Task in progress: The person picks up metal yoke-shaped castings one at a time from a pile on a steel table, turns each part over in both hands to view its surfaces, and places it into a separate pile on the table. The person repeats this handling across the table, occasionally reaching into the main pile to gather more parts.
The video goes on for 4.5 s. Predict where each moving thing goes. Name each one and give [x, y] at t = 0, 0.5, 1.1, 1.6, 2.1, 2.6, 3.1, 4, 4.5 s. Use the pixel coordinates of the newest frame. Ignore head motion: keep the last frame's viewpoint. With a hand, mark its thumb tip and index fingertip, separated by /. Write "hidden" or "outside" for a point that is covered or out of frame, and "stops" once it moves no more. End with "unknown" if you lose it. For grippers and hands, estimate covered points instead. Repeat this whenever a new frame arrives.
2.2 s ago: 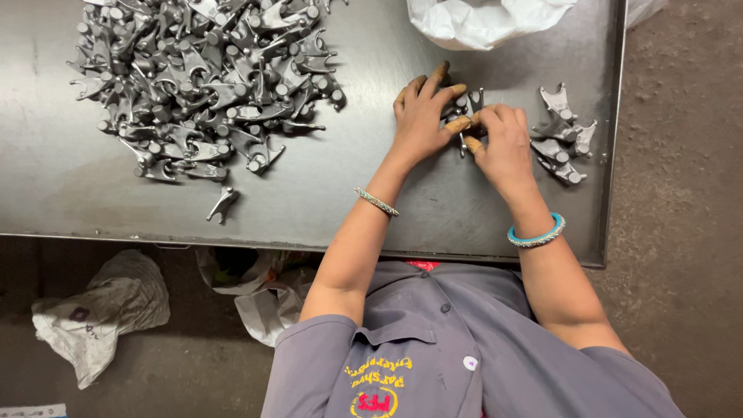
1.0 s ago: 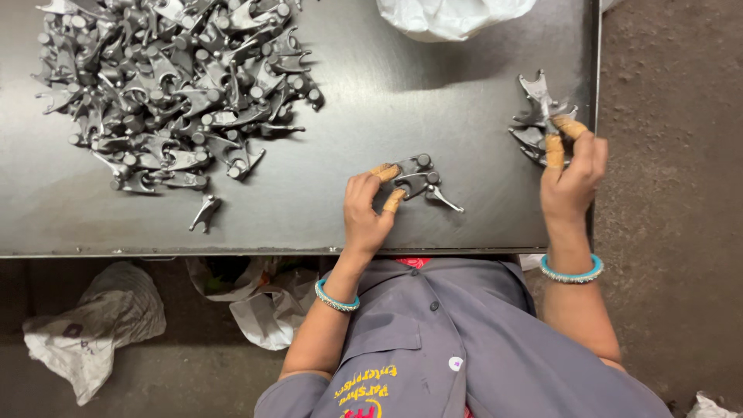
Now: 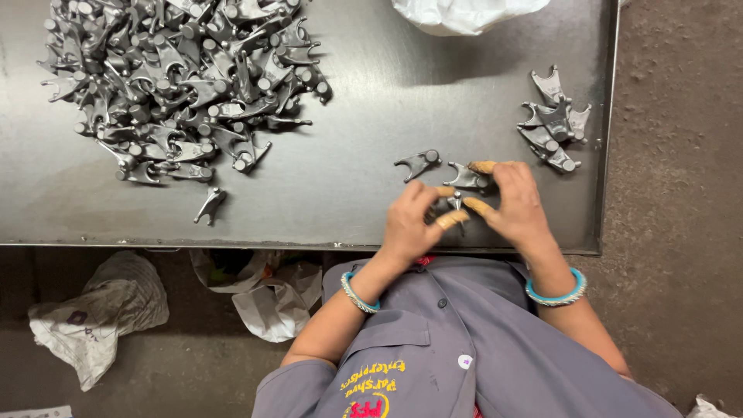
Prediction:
metal yoke casting: [467, 176] [481, 180] [494, 173] [465, 205] hidden hidden hidden hidden hidden
metal yoke casting: [456, 209] [447, 203] [429, 190] [430, 191] [428, 194] [442, 193] [451, 190] hidden hidden
metal yoke casting: [418, 164] [418, 164] [418, 164] [418, 164] [418, 164] [418, 164] [418, 164] [448, 167] [441, 183]
left hand: [464, 216]/[449, 192] [463, 233]/[457, 213] [419, 209]/[418, 198] [405, 207]/[390, 190] [399, 209]/[387, 191] [403, 209]/[389, 190] [404, 211]/[391, 192] [407, 208]/[393, 193] [393, 200]/[371, 177]
right hand: [472, 200]/[480, 169] [471, 193]/[505, 169] [512, 169]/[491, 174] [461, 211]/[461, 202] [445, 205]/[427, 186] [448, 209]/[457, 198] [473, 177]/[464, 188] [458, 177]/[460, 157] [460, 184]/[441, 174]

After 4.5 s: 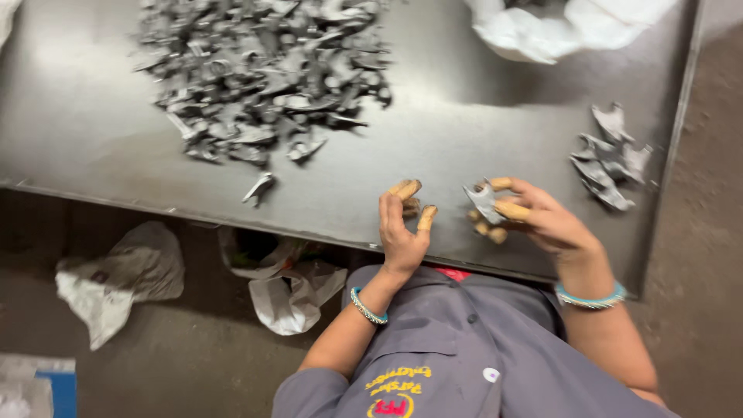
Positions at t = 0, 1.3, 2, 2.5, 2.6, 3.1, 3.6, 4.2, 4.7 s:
bunch of metal yoke castings: hidden [314, 148] [471, 173] [469, 170] [469, 170] [466, 151] stops
metal yoke casting: hidden hidden hidden [497, 214] [494, 220] [491, 217] [484, 222] [490, 221] [481, 235]
metal yoke casting: hidden hidden hidden [417, 200] [417, 200] [428, 172] [413, 164] stops
left hand: [433, 211]/[416, 186] [338, 184]/[287, 138] [434, 206]/[450, 162] [425, 222]/[392, 170] [439, 225]/[401, 174] [447, 183]/[423, 143] [443, 211]/[440, 195] [458, 209]/[463, 211] [477, 233]/[463, 227]
right hand: [504, 206]/[485, 193] [339, 154]/[313, 120] [511, 210]/[502, 182] [505, 226]/[519, 200] [497, 235]/[513, 209] [494, 233]/[512, 213] [494, 238]/[515, 213] [522, 220]/[500, 218] [489, 241]/[495, 232]

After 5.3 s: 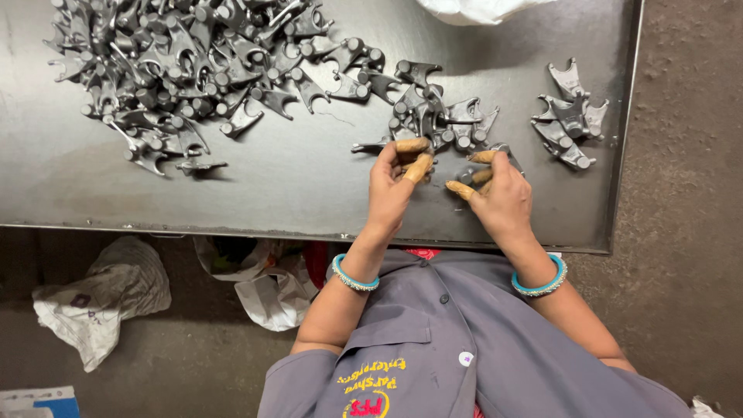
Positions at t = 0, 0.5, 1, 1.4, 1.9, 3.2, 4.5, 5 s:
metal yoke casting: [474, 175] [454, 189] [451, 196] [457, 197] [463, 191] [431, 214] hidden hidden
metal yoke casting: [462, 136] [462, 136] [462, 136] [462, 136] [462, 136] [462, 136] [489, 185] [479, 189]
left hand: [426, 162]/[423, 144] [413, 182]/[409, 166] [424, 191]/[433, 171] [430, 184]/[438, 179] [428, 183]/[433, 182] [442, 202]/[422, 197] [425, 208]/[422, 193] [429, 208]/[421, 196]
right hand: [452, 185]/[478, 161] [465, 199]/[477, 173] [464, 206]/[482, 180] [471, 209]/[487, 182] [492, 187]/[473, 185] [466, 185]/[472, 162] [518, 182]/[504, 188] [507, 183]/[497, 190]

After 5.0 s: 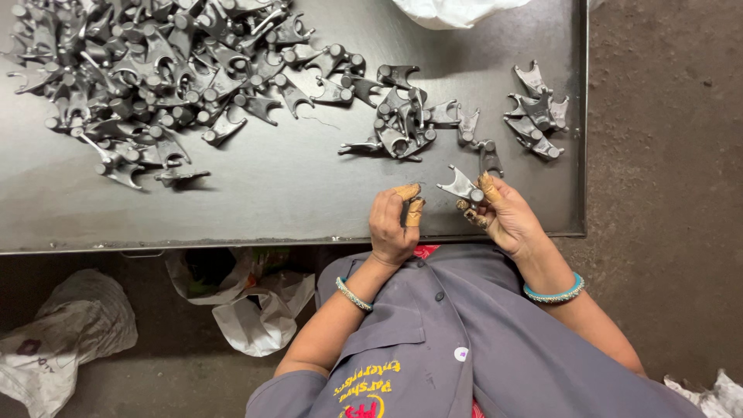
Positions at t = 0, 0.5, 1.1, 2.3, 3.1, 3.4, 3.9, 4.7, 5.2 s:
metal yoke casting: [490, 159] [490, 159] [490, 159] [490, 159] [490, 159] [490, 159] [490, 159] [485, 152] [453, 182]
metal yoke casting: [461, 186] [457, 193] [451, 199] hidden hidden hidden hidden hidden hidden
metal yoke casting: [468, 127] [468, 127] [468, 127] [444, 178] [448, 180] [462, 175] [460, 186] hidden hidden
left hand: [416, 206]/[408, 195] [418, 211]/[410, 199] [428, 210]/[423, 200] unknown
right hand: [486, 179]/[476, 186] [478, 190]/[478, 193] [462, 198]/[467, 200] [451, 206]/[452, 186] [448, 196]/[467, 178] [482, 183]/[477, 175] [494, 175]/[473, 183] [468, 167]/[483, 143] [471, 185]/[474, 157]

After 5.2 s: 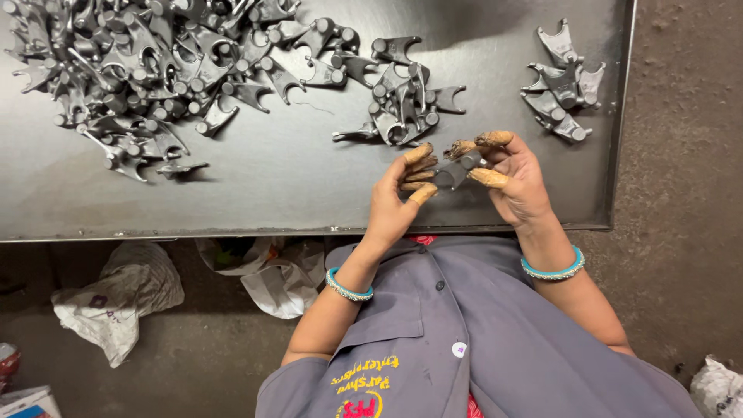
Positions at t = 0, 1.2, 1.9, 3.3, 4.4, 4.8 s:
metal yoke casting: [445, 99] [445, 99] [489, 162] [490, 114] [531, 136] [543, 142]
metal yoke casting: [355, 135] [355, 135] [388, 162] [403, 160] stops
left hand: [433, 188]/[426, 150] [402, 151]/[360, 119] [417, 173]/[392, 146] [431, 190]/[424, 177] [406, 176]/[391, 162] [404, 178]/[390, 162]
right hand: [479, 173]/[485, 140] [474, 116]/[485, 76] [482, 175]/[490, 146] [465, 139]/[481, 100] [500, 160]/[511, 143] [436, 156]/[437, 133]

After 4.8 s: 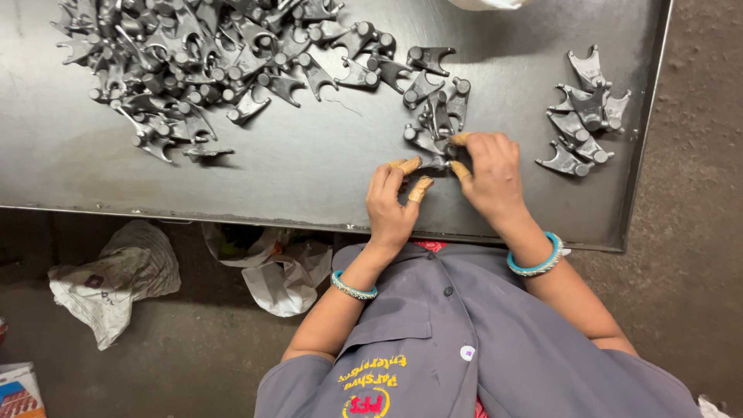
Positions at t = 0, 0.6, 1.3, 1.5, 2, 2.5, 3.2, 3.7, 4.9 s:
metal yoke casting: [457, 151] [490, 175] [497, 180] [486, 185] [466, 187] [499, 123] hidden hidden hidden
metal yoke casting: [428, 166] [436, 179] [463, 163] [463, 163] [463, 163] [463, 163] [481, 178] [492, 173] hidden
metal yoke casting: [423, 139] [423, 139] [423, 139] [423, 139] [423, 139] [423, 141] [434, 148] [451, 168] [477, 180]
left hand: [424, 183]/[411, 166] [437, 194]/[426, 183] [474, 203]/[460, 170] [467, 197]/[460, 181] [453, 198]/[446, 190] [432, 157]/[413, 113] [434, 174]/[435, 141] [451, 202]/[451, 168] [458, 198]/[440, 158]
right hand: [456, 166]/[460, 143] [480, 185]/[492, 165] [521, 170]/[520, 146] [507, 177]/[503, 151] [485, 196]/[485, 184] [485, 150]/[502, 110] [471, 191]/[506, 164] [509, 173]/[498, 170] [505, 176]/[509, 144]

